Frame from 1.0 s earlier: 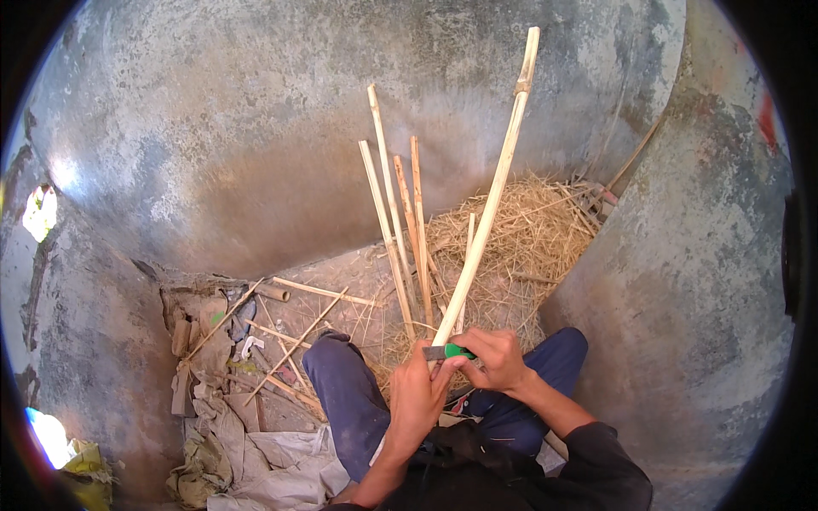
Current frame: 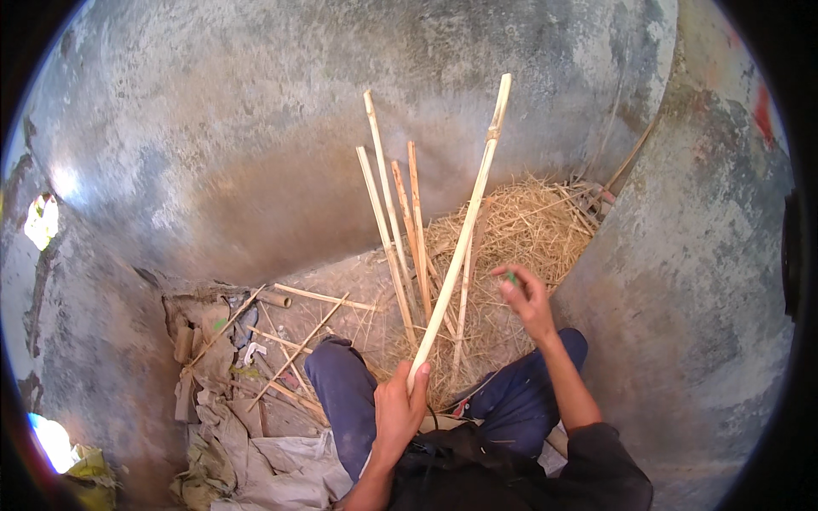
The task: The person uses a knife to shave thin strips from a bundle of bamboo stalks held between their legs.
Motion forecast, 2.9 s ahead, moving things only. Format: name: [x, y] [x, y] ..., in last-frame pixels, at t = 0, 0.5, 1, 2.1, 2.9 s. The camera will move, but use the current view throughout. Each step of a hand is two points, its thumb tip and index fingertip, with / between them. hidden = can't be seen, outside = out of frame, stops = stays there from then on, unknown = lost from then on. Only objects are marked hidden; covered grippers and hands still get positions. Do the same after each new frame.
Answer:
long pale bamboo strip: [460, 253] [487, 265] [472, 244] [450, 234] [483, 245]
green-handled knife: [511, 277] [503, 298] [524, 266] [492, 306] [511, 263]
left hand: [428, 368]/[417, 381] [450, 358]/[434, 366] [435, 356]/[436, 360] [427, 327]/[443, 317] [436, 358]/[415, 321]
right hand: [503, 283]/[496, 274] [471, 302]/[469, 281] [497, 275]/[490, 266] [475, 309]/[470, 286] [485, 265]/[473, 242]

